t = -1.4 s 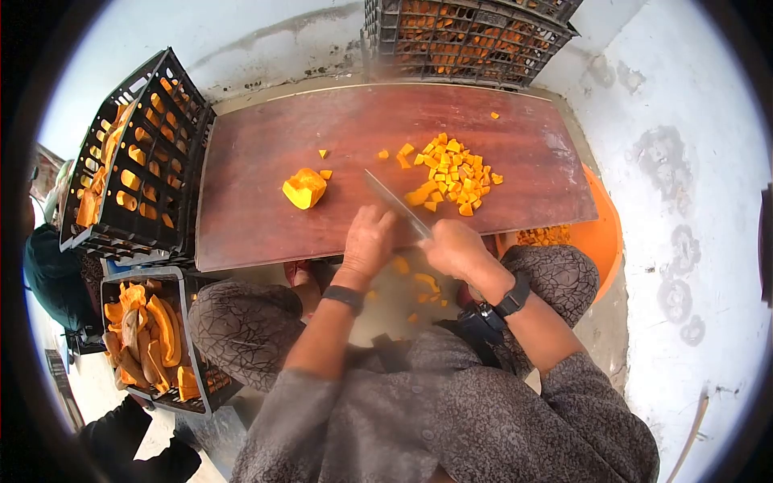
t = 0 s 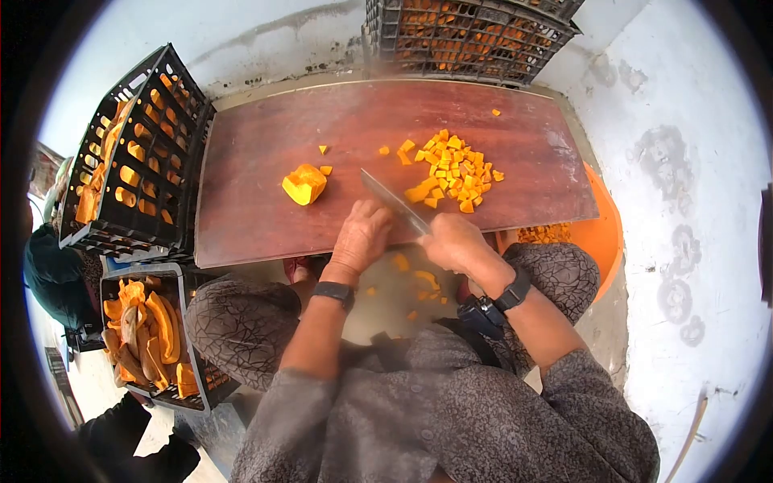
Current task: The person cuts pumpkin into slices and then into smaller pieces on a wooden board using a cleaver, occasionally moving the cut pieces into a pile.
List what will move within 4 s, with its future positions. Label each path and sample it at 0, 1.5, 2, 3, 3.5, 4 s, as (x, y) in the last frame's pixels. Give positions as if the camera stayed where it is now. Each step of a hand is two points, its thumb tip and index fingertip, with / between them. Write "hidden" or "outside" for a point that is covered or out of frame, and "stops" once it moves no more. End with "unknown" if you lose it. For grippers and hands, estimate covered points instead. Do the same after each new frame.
steel cleaver: (396, 202) (397, 202) (385, 192) (436, 190) (426, 188) (429, 188)
large pumpkin chunk: (304, 185) (304, 185) (304, 185) (306, 182) (331, 192) (357, 196)
left hand: (385, 227)/(389, 218) (384, 225)/(390, 218) (385, 224)/(390, 220) (295, 180)/(284, 172) (325, 191)/(310, 173) (349, 198)/(343, 171)
right hand: (422, 242)/(434, 244) (422, 243)/(434, 245) (418, 234)/(415, 237) (448, 224)/(457, 237) (442, 226)/(453, 237) (441, 227)/(453, 236)

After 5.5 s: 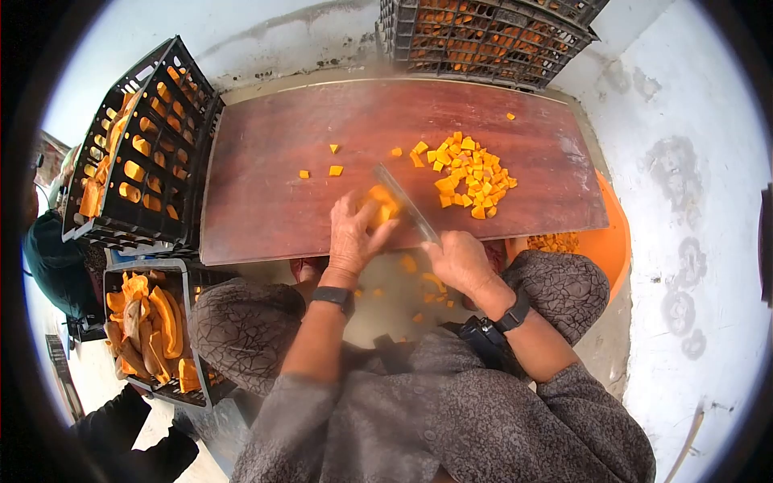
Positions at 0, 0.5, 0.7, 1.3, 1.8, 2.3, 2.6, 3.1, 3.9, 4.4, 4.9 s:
steel cleaver: (407, 204) (407, 205) (404, 204) (405, 199) (403, 199) (398, 202) (402, 202) (399, 192) (390, 182) (380, 182) (393, 171)
left hand: (389, 223)/(377, 202) (386, 220)/(373, 199) (385, 218)/(373, 201) (390, 219)/(360, 191) (384, 215)/(367, 199) (396, 224)/(382, 200) (395, 223)/(381, 198) (393, 220)/(379, 201) (397, 214)/(385, 197) (391, 212)/(380, 196) (389, 217)/(377, 198)
right hand: (424, 245)/(439, 250) (424, 247)/(437, 250) (421, 245)/(438, 248) (425, 240)/(437, 244) (427, 240)/(439, 246) (424, 244)/(442, 247) (428, 244)/(444, 247) (426, 232)/(444, 240) (414, 224)/(426, 230) (410, 222)/(418, 228) (419, 212)/(437, 219)

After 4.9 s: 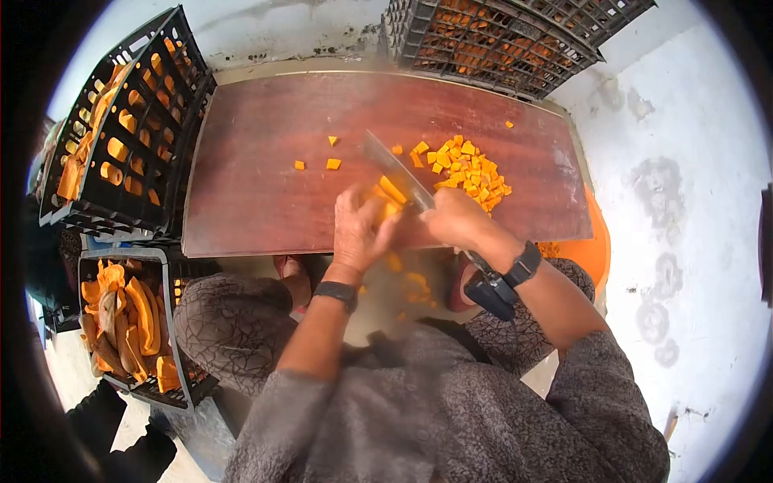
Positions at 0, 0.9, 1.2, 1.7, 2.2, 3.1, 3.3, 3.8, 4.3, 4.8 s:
steel cleaver: (399, 170) (396, 193) (389, 192) (376, 182) (374, 176) (394, 190) (398, 196) (397, 194) (395, 189) (383, 186)
left hand: (390, 218)/(379, 197) (396, 220)/(379, 201) (396, 221)/(381, 198) (391, 217)/(378, 198) (389, 219)/(377, 201) (376, 216)/(372, 198) stops
right hand: (423, 215)/(439, 222) (430, 237)/(444, 245) (429, 234)/(439, 241) (412, 226)/(420, 234) (401, 223)/(409, 227) (425, 236)/(441, 250) (431, 240)/(448, 254) (424, 240)/(438, 247) (421, 237)/(434, 239) (417, 238)/(419, 242)

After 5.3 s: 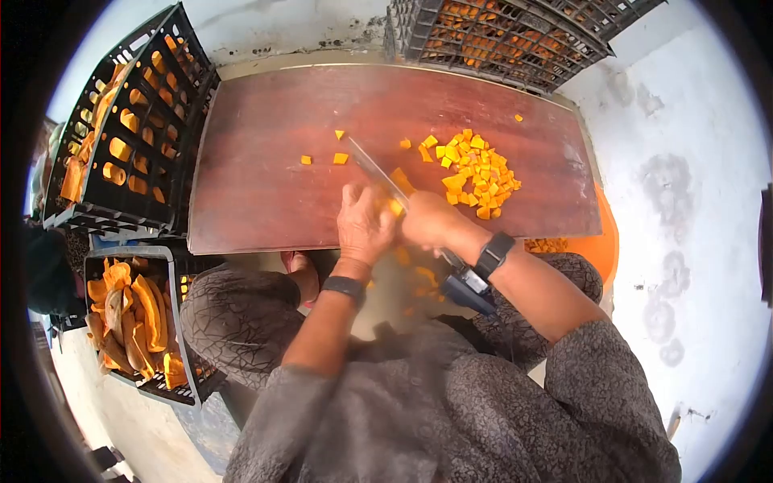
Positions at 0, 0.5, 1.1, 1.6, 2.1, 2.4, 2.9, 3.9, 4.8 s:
steel cleaver: (377, 173) (367, 173) (401, 172) (400, 186) (409, 193) (409, 194) (400, 191) (387, 180) (391, 169)
right hand: (411, 224)/(413, 233) (398, 217)/(406, 217) (425, 219)/(439, 233) (431, 235)/(446, 249) (439, 245)/(452, 257) (434, 247)/(451, 259) (425, 244)/(442, 250) (419, 233)/(424, 239) (422, 217)/(425, 227)

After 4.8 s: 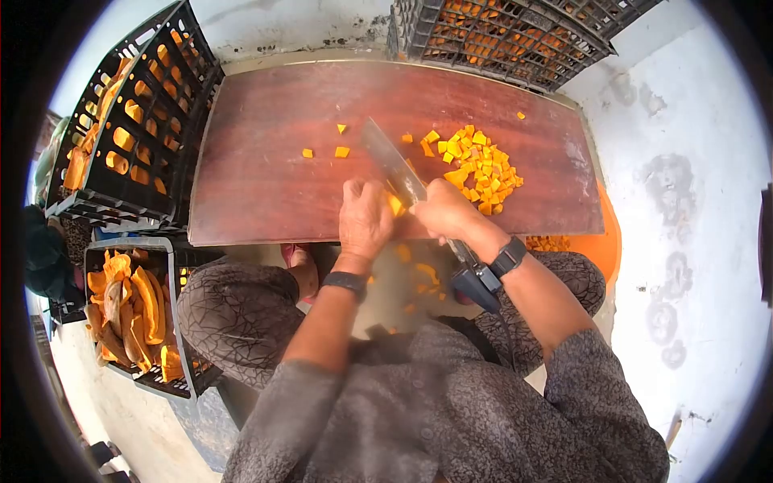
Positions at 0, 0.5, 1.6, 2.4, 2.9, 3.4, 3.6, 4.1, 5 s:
steel cleaver: (393, 162) (402, 173) (398, 172) (395, 174) (396, 185) (401, 184) (402, 185) (407, 190) (390, 181)
left hand: (379, 199)/(380, 186) (374, 211)/(387, 187) (393, 222)/(390, 187) (380, 211)/(384, 196) (375, 207)/(379, 196) (387, 216)/(382, 192) stops
right hand: (422, 210)/(426, 220) (423, 214)/(433, 224) (420, 220)/(428, 224) (419, 224)/(431, 228) (427, 227)/(441, 237) (428, 230)/(442, 243) (428, 229)/(441, 243) (430, 234)/(442, 248) (425, 232)/(430, 243)

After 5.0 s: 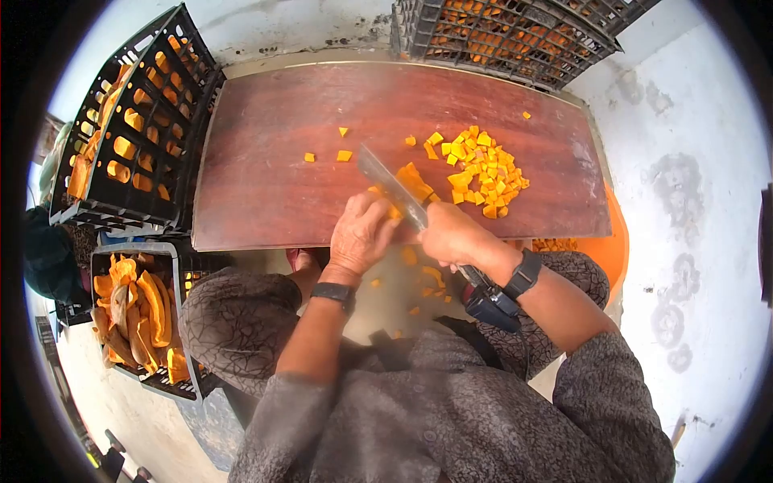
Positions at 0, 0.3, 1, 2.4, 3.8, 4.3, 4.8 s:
steel cleaver: (391, 186) (381, 183) (365, 178) (421, 168) (460, 173) (453, 177) (451, 182)
large pumpkin chunk: (385, 204) (384, 204) (383, 207) (381, 189) (332, 194) stops
bunch of pumpkin slices: (413, 182) (413, 182) (413, 182) (413, 182) (435, 191) (430, 187) (387, 187)
left hand: (392, 223)/(387, 204) (389, 221)/(384, 205) (390, 218)/(383, 205) (371, 210)/(375, 179) (428, 221)/(430, 182) (428, 205)/(432, 172) (371, 196)/(380, 173)
right hand: (427, 238)/(433, 249) (416, 238)/(424, 243) (405, 224)/(410, 221) (443, 218)/(450, 231) (465, 226)/(467, 230) stops

